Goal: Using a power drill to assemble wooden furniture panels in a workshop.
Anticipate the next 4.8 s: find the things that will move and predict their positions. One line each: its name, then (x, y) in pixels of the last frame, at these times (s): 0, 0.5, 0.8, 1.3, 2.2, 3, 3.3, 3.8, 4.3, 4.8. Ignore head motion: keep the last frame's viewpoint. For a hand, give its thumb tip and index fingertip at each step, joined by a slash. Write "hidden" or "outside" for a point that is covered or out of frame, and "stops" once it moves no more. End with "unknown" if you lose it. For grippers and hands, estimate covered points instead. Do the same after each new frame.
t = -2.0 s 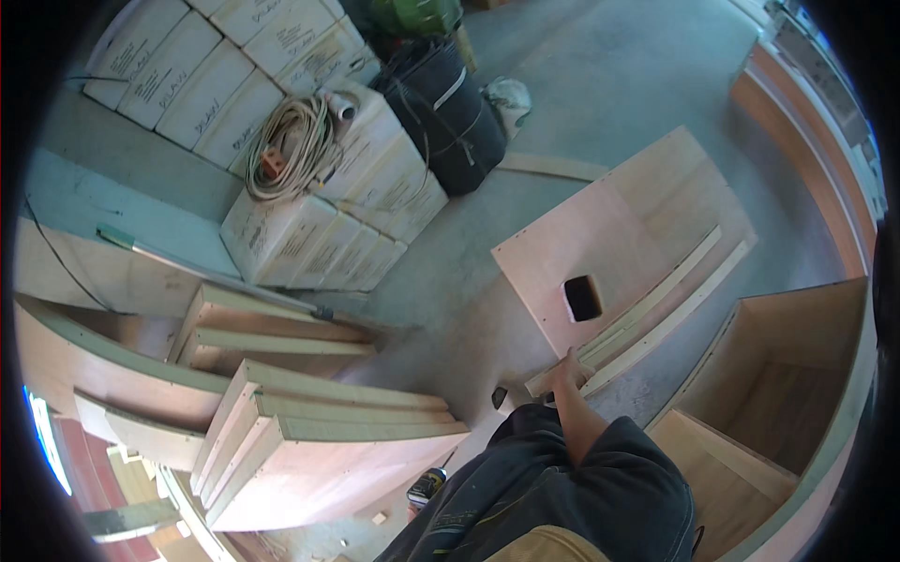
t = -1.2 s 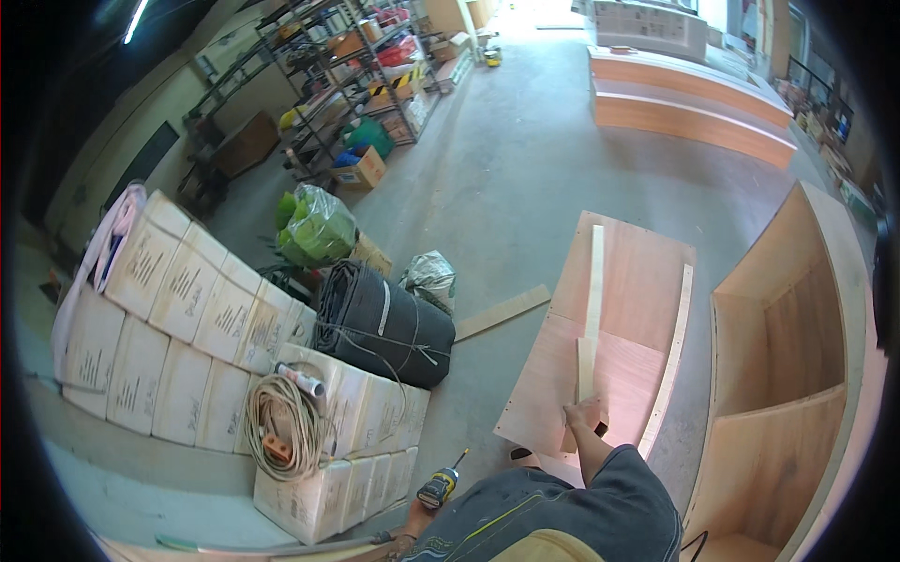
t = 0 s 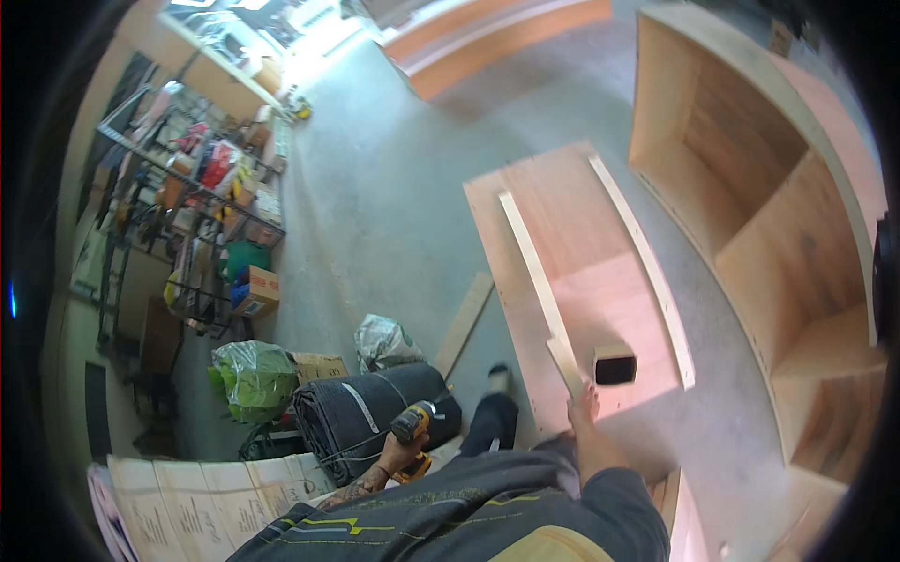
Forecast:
yellow cordless drill: (412, 424) (395, 369) (397, 343) (392, 311) (391, 268) (394, 273) (395, 278) stops
short wooden strip: (568, 372) (532, 382) (523, 354) (534, 289) (500, 284) (499, 290) (501, 289) (491, 245) stops
long wooden strip: (537, 278) (537, 278) (537, 278) (537, 278) (520, 276) (516, 282) (512, 270) (511, 263) (513, 271) (513, 283)
left hand: (428, 438)/(423, 433) (401, 384)/(398, 386) (406, 361)/(402, 362) (395, 322)/(395, 321) (393, 284)/(391, 282) (394, 289)/(390, 290) (397, 291)/(395, 292) (403, 294)/(400, 296) stops
right hand: (569, 401)/(589, 381) (540, 408)/(548, 395) (523, 390)/(531, 377) (542, 318)/(551, 308) (505, 308)/(514, 307) (504, 311)/(514, 310) (507, 309)/(516, 302) (496, 264)/(503, 261) (496, 254)/(511, 242) (492, 257)/(507, 244)

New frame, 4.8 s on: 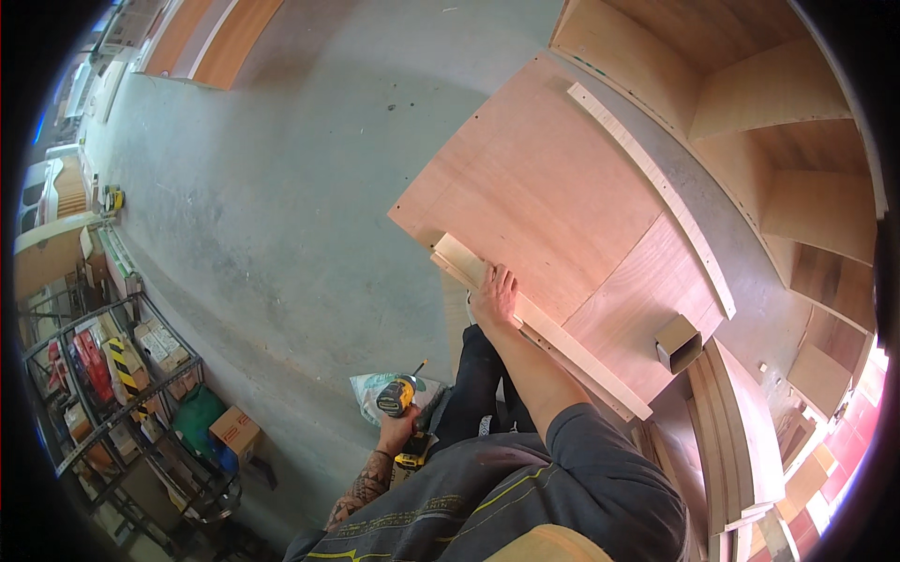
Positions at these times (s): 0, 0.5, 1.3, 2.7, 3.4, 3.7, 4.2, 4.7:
yellow cordless drill: (397, 398) (393, 393) (409, 387) (408, 417) (371, 359) (332, 351) (288, 330) (190, 211)
short wooden strip: (468, 285) (469, 288) (487, 291) stops
long wooden strip: (543, 325) (543, 332) (534, 302) stops
left hand: (418, 409)/(417, 411) (413, 407)/(410, 408) (416, 413)/(412, 403) (429, 430)/(419, 416) (389, 384)/(385, 372) (348, 368)/(349, 365) (306, 354)/(308, 343) (202, 222)/(203, 216)
right hand: (483, 289)/(492, 261) (471, 294)/(489, 261) (666, 335)/(667, 333) (645, 366)/(654, 355) (624, 359)/(625, 343) (586, 350)/(584, 351) (468, 230)/(472, 233) (294, 71)/(310, 63)

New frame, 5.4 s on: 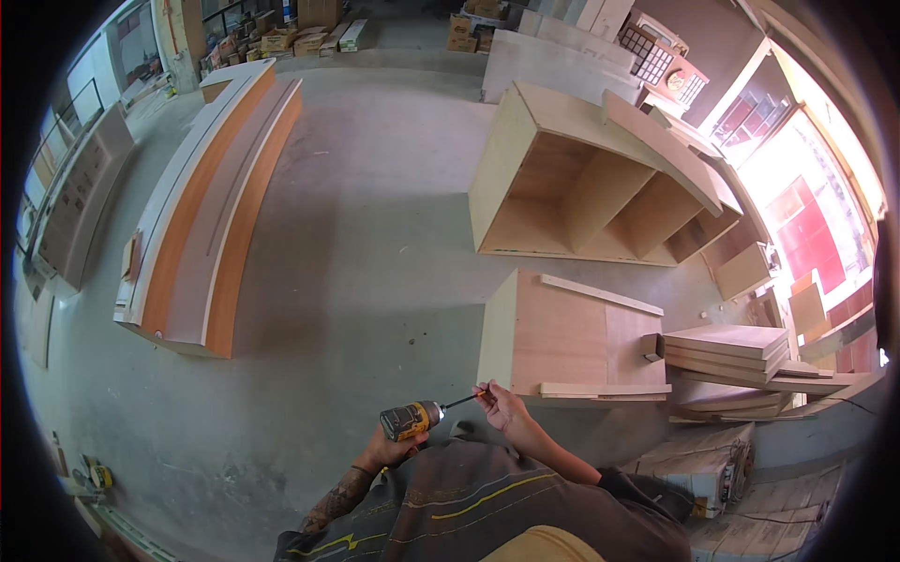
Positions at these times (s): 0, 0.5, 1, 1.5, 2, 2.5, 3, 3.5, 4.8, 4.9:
yellow cordless drill: (411, 420) (466, 464) (515, 473) (515, 409) (488, 410) (509, 449) (498, 442) (504, 441) (509, 449) (509, 449)
small black screw: (485, 392) (527, 438) (553, 410) (577, 381) (530, 378) hidden hidden hidden (538, 404) (538, 404)
left hand: (428, 436)/(422, 430) (480, 481)/(475, 468) (527, 489)/(520, 477) (529, 422)/(521, 422) (503, 419)/(498, 416) (524, 450)/(520, 451) (512, 448)/(508, 444) (519, 446)/(513, 443) (526, 452)/(521, 454) (526, 452)/(521, 453)
right hand: (492, 381)/(486, 384) (534, 430)/(528, 432) (578, 444)/(566, 446) (567, 415)/(560, 418) (553, 403)/(555, 384) stops

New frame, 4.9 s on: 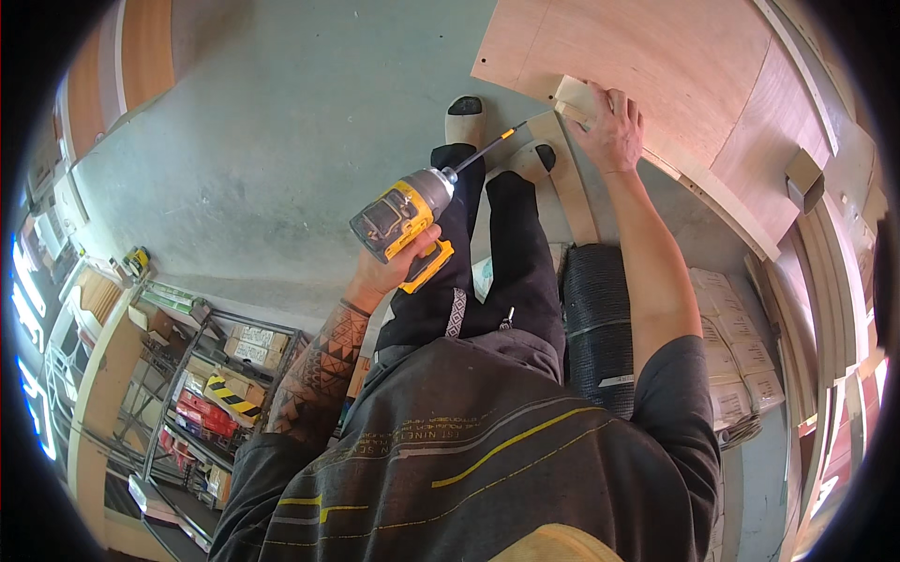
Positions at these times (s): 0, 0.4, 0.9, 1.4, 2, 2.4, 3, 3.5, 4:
yellow cordless drill: (401, 216) (406, 214) (407, 216) (409, 208) (410, 198) (459, 163) (477, 158) (486, 159) (496, 156)
short wooden strip: (613, 135) (615, 136) (615, 140) (616, 143) (613, 147) (617, 151) (619, 156) stops
long wooden strip: (686, 164) (686, 165) (687, 164) (689, 163) (679, 166) (678, 170) (677, 174) stops
small black screw: (522, 125) (530, 127) (526, 128) (528, 120) (541, 106) (573, 105) (568, 106) (572, 111) hidden
left hand: (435, 234)/(427, 230) (440, 233)/(432, 227) (440, 235)/(432, 228) (444, 228)/(438, 221) (448, 223)/(437, 211) (487, 189)/(471, 176) (477, 181)/(461, 158) (491, 188)/(474, 167) (506, 187)/(487, 163)
right hand: (573, 119)/(592, 83) (572, 118)/(589, 81) (574, 119)/(589, 81) (564, 113)/(589, 76) (562, 121)/(586, 85) (556, 123)/(578, 90) (550, 123)/(568, 94) (545, 126)/(560, 101) (554, 125)/(561, 105)

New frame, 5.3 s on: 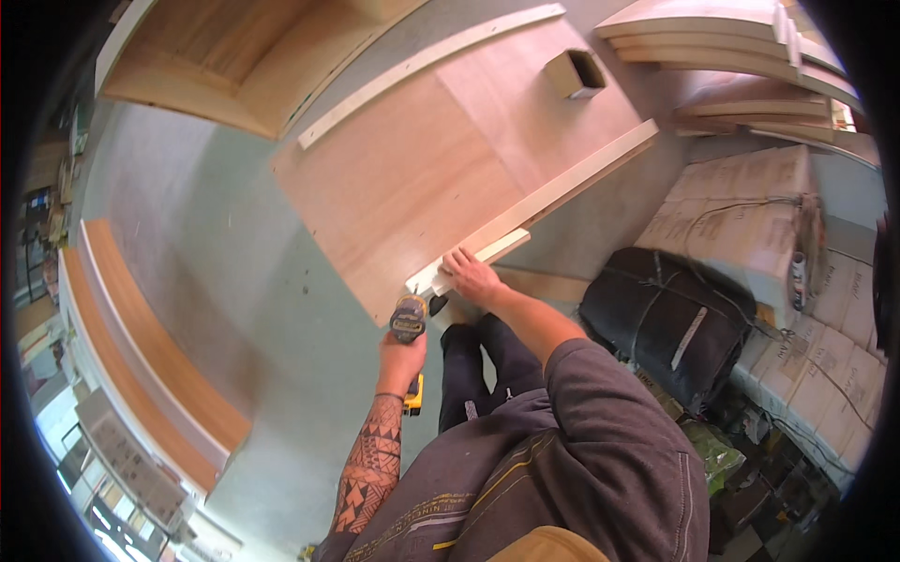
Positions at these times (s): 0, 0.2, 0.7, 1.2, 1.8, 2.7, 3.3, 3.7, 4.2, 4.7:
yellow cordless drill: (409, 319) (406, 320) (389, 335) (381, 350) (400, 328) (628, 209) (616, 197) (551, 207) (542, 205) (571, 176)
short wooden strip: (489, 254) (520, 214) (544, 165) (544, 165) (544, 165) (544, 165) (544, 165) (544, 165) (604, 122) (627, 157)
small black screw: hidden hidden hidden hidden hidden (622, 168) (598, 144) (529, 138) (541, 155) (577, 136)
left hand: (422, 328)/(416, 333) (417, 330)/(411, 335) (406, 346)/(407, 357) (400, 360)/(403, 368) (418, 326)/(417, 333) (615, 244)/(600, 240) (615, 227)/(602, 228) (556, 232)/(546, 226) (546, 233)/(539, 226) (569, 206)/(560, 197)
right hand: (454, 279)/(441, 268) (486, 247)/(477, 239) (526, 163)/(518, 146) (555, 96)/(553, 100) (579, 84)/(584, 85) (628, 166)/(622, 167) (601, 147)/(593, 149) (548, 176)/(544, 161) (601, 149)/(607, 142) (614, 161)/(622, 170)

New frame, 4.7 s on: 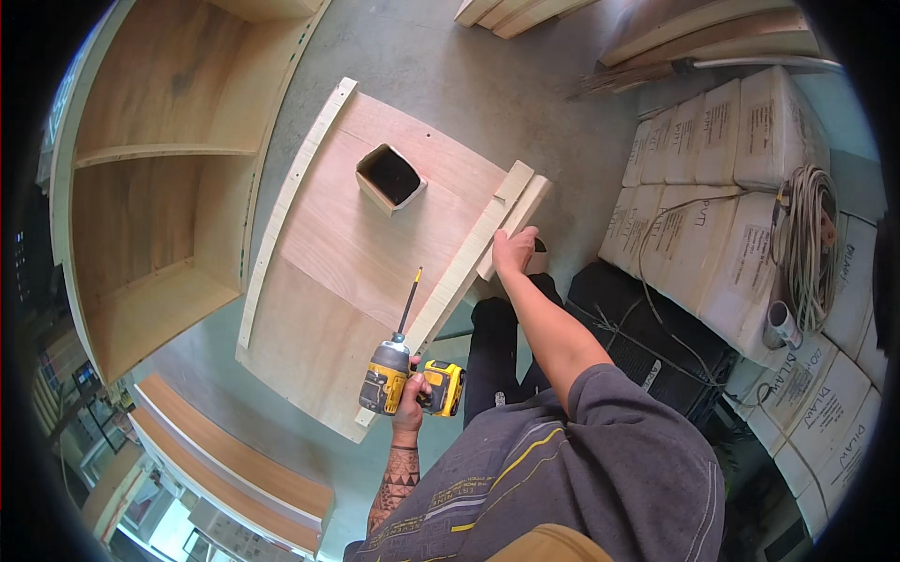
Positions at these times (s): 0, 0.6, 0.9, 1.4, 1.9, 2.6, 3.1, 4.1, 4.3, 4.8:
yellow cordless drill: (388, 377) (364, 304) (362, 317) (375, 306) stops
long wooden strip: (447, 287) (461, 268) (455, 272) (453, 276) (440, 296) (440, 291) (450, 295) (445, 293) (447, 294) (457, 300)
small black screw: (420, 268) (313, 207) (298, 235) hidden hidden hidden hidden hidden hidden hidden
left hand: (418, 374)/(415, 359) (382, 292)/(370, 282) (385, 301)/(359, 291) (449, 261)/(426, 238) (399, 182)/(395, 177) (373, 163)/(371, 157) (263, 234)/(265, 230) (293, 223)/(300, 227) (296, 221)/(304, 225) (308, 220)/(313, 227)
right hand: (504, 231)/(520, 232) (481, 223)/(522, 224) (477, 224)/(512, 227) (480, 226)/(510, 230) (479, 225)/(509, 231) (477, 225)/(508, 232) (490, 222)/(521, 229) (480, 225)/(510, 231) (481, 224)/(512, 230) (490, 224)/(523, 232)

